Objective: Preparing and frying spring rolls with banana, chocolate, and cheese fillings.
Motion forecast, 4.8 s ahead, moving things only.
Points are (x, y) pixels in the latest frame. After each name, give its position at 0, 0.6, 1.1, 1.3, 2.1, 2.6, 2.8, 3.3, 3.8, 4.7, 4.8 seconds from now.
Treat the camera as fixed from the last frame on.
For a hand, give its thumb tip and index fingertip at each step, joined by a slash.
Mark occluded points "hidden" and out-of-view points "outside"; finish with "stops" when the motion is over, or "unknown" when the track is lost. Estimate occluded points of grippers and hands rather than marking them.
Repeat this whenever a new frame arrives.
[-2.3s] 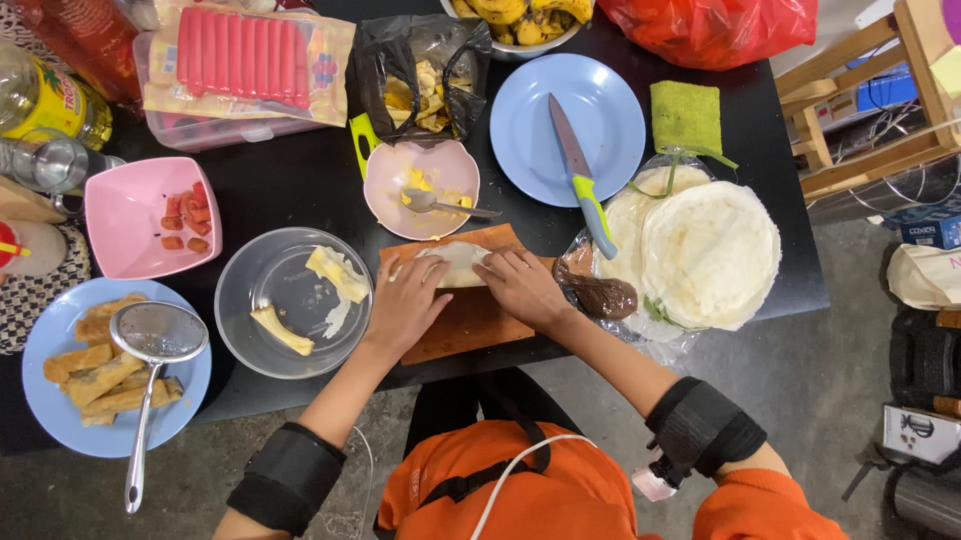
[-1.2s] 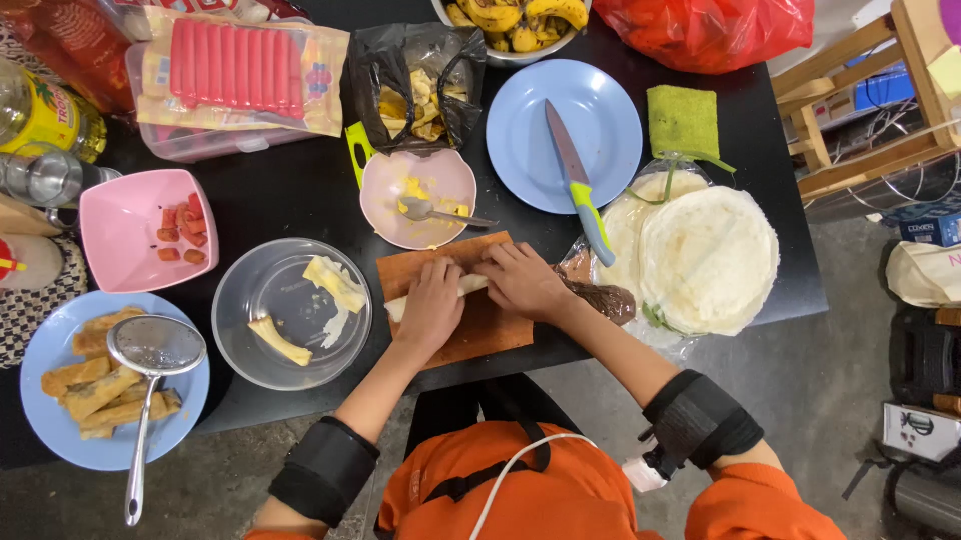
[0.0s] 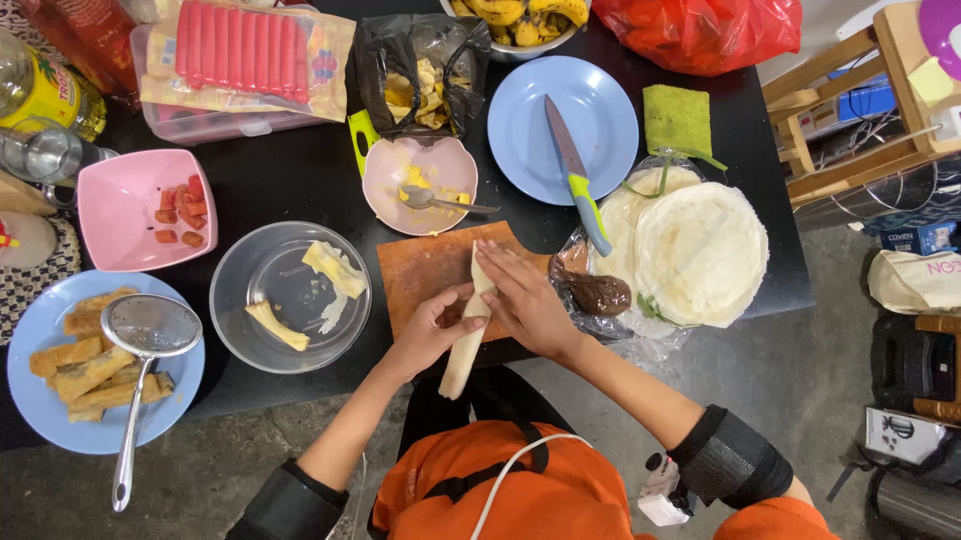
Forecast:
pale uncooked spring roll: (471, 324) (452, 339) (454, 349) (455, 352) (467, 342) (459, 313) (444, 304) (348, 306) (301, 275) stops
left hand: (483, 321)/(482, 287) (469, 326)/(457, 302) (459, 382)/(468, 347) (456, 391)/(465, 349) (450, 388)/(460, 358) (436, 345)/(423, 327) (420, 332)/(410, 314) (330, 310)/(339, 290) (290, 259)/(306, 256) (326, 280)/(308, 248) (328, 281)/(308, 247)
right hand: (485, 297)/(478, 253) (479, 302)/(470, 287) (481, 302)/(468, 291) (480, 303)/(465, 294) (493, 298)/(476, 291) (489, 282)/(475, 276) (480, 281)/(469, 274) (388, 315)/(383, 295) (325, 297)/(330, 283) (329, 291)/(330, 285) (339, 290)/(336, 286)

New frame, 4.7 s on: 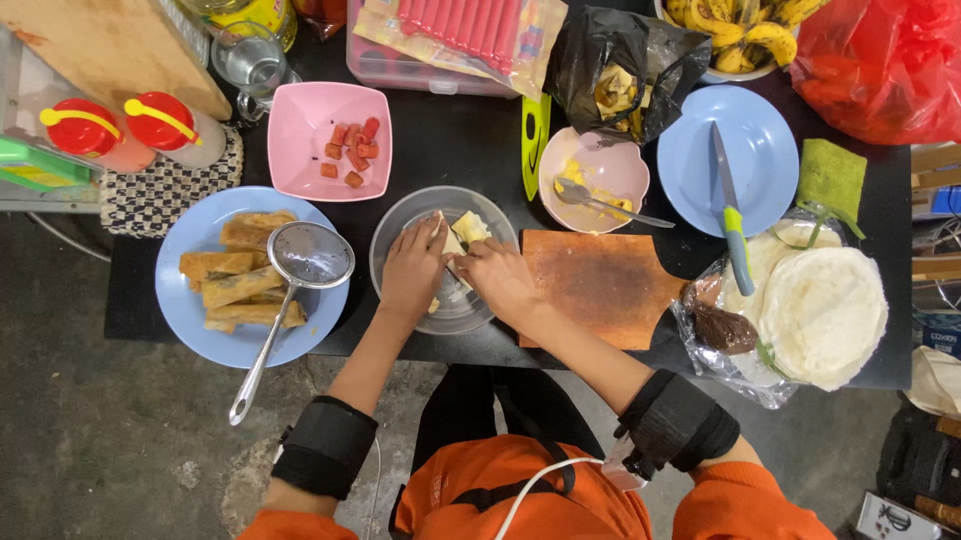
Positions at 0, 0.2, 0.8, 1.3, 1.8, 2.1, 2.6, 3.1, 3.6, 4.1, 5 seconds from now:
pale uncooked spring roll: (447, 245) (451, 251) (455, 260) (437, 270) stops
small steel mesh skimmer: (293, 287) (293, 287) (293, 287) (293, 287) (293, 287) (308, 292) (202, 192) outside outside outside outside
left hand: (451, 257)/(442, 222) (453, 259)/(441, 221) (452, 265)/(434, 222) (450, 350)/(442, 349) (276, 393)/(238, 381) (293, 395)/(293, 383) (122, 439)/(130, 433) outside outside outside outside
right hand: (460, 271)/(460, 265) (473, 272)/(468, 267) (489, 276)/(481, 252) (485, 345)/(503, 332) (365, 409)/(354, 386) (336, 354)/(333, 354) (277, 323)/(283, 324) (8, 157)/(4, 128) outside outside outside

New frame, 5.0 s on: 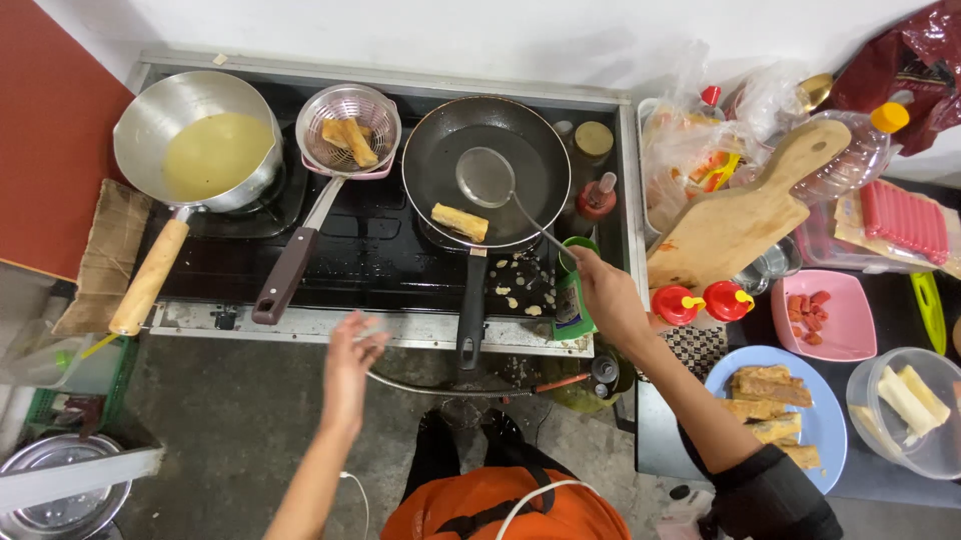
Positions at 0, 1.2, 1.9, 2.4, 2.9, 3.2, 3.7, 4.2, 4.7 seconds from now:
small steel mesh skimmer: (510, 197) (491, 215) (489, 226) (485, 224) (471, 214) (464, 212) (457, 199) (515, 200) (539, 216)
large steel strainer with brown handle: (338, 172) (333, 168) (334, 181) (322, 274) (369, 293) (361, 287) (345, 280) (344, 176) (345, 172)
golden fried spring roll: (459, 222) (457, 228) (444, 222) (440, 220) (429, 209) (415, 221) (379, 233) (375, 130) (368, 130)
left hand: (346, 325)/(367, 313) (328, 254)/(340, 252) (330, 273)/(341, 264) (295, 395)/(312, 376) (347, 404)/(358, 387) (341, 400)/(353, 386) (321, 403)/(338, 386) (337, 262)/(327, 249) (345, 247)/(326, 236)
right hand: (580, 265)/(574, 248) (566, 274)/(556, 254) (561, 272)/(551, 262) (556, 267)/(549, 255) (538, 272)/(530, 258) (530, 279)/(525, 263) (539, 283)/(528, 266) (564, 292)/(562, 280) (578, 297)/(575, 288)

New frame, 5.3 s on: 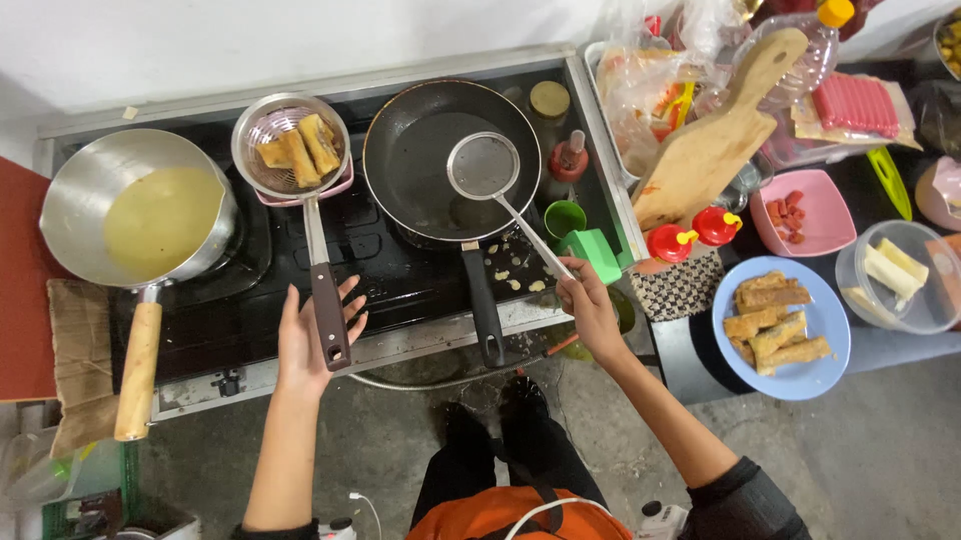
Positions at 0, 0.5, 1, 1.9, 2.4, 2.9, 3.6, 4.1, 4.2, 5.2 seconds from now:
pale uncooked spring roll: (890, 273) (890, 273) (890, 273) (890, 273) (847, 273) (868, 276) (851, 305) (718, 331) (686, 328) (482, 216)
small steel mesh skimmer: (497, 195) (666, 271) (813, 316) (845, 306) stops
left hand: (289, 287)/(337, 280) (460, 440)/(456, 441) (612, 423)/(617, 400) (823, 392)/(817, 364) (851, 373)/(842, 349) (866, 318)/(842, 275) (805, 302)/(792, 291) (709, 340)/(691, 321) (686, 336)/(665, 311) (469, 362)/(466, 346)
right hand: (564, 277)/(555, 266) (731, 363)/(717, 359) (829, 404)/(810, 402) (909, 309)/(928, 309) (855, 291)/(863, 277) (879, 299)/(878, 291) (902, 321)/(891, 287) (755, 343)/(722, 313) (713, 333)/(685, 312) (487, 212)/(485, 200)

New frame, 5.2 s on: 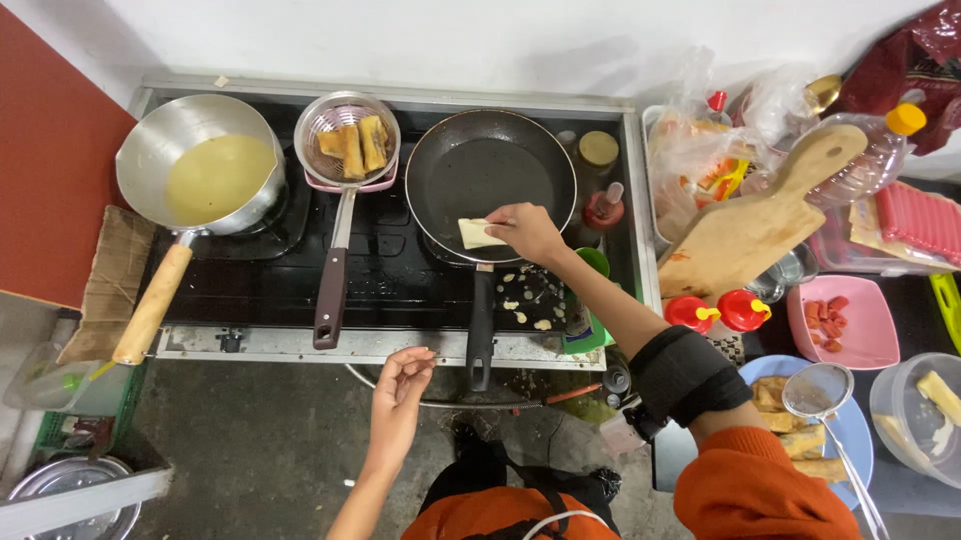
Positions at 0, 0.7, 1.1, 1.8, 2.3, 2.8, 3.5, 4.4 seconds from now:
small steel mesh skimmer: (824, 420) (824, 420) (824, 420) (824, 420) (803, 413) (787, 408) (784, 334) (550, 215)
left hand: (427, 369)/(429, 353) (432, 366)/(436, 351) (435, 371)/(438, 358) (437, 376)/(440, 360) (442, 362)/(434, 338) (439, 370)/(425, 348) (447, 372)/(443, 356) (475, 373)/(477, 358)
right hand: (488, 230)/(491, 218) (496, 239)/(491, 230) (536, 218)/(531, 209) (556, 212)/(538, 206) (719, 329)/(721, 320) (812, 477)/(823, 462) (803, 420)/(805, 387) (603, 273)/(589, 238)

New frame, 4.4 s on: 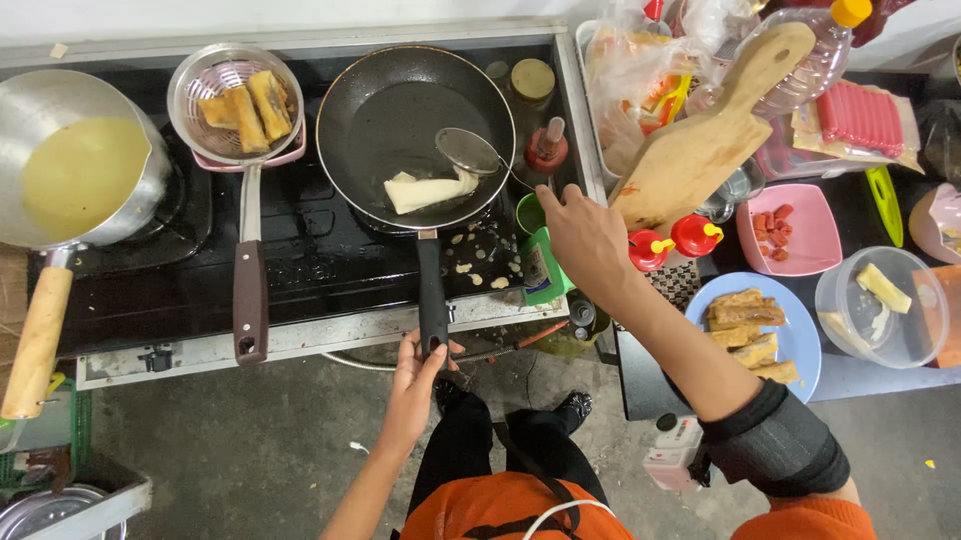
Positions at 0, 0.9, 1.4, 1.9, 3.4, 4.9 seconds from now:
pale uncooked spring roll: (429, 191) (426, 194) (406, 192) (385, 195) (386, 189) (414, 196)
small steel mesh skimmer: (499, 165) (486, 159) (480, 164) (469, 191) (439, 184) (434, 172)
right hand: (562, 222)/(544, 186) (526, 200)/(526, 192) (535, 195)/(530, 188) (518, 196)/(515, 195) (506, 216)/(475, 188) (487, 188)/(467, 175)

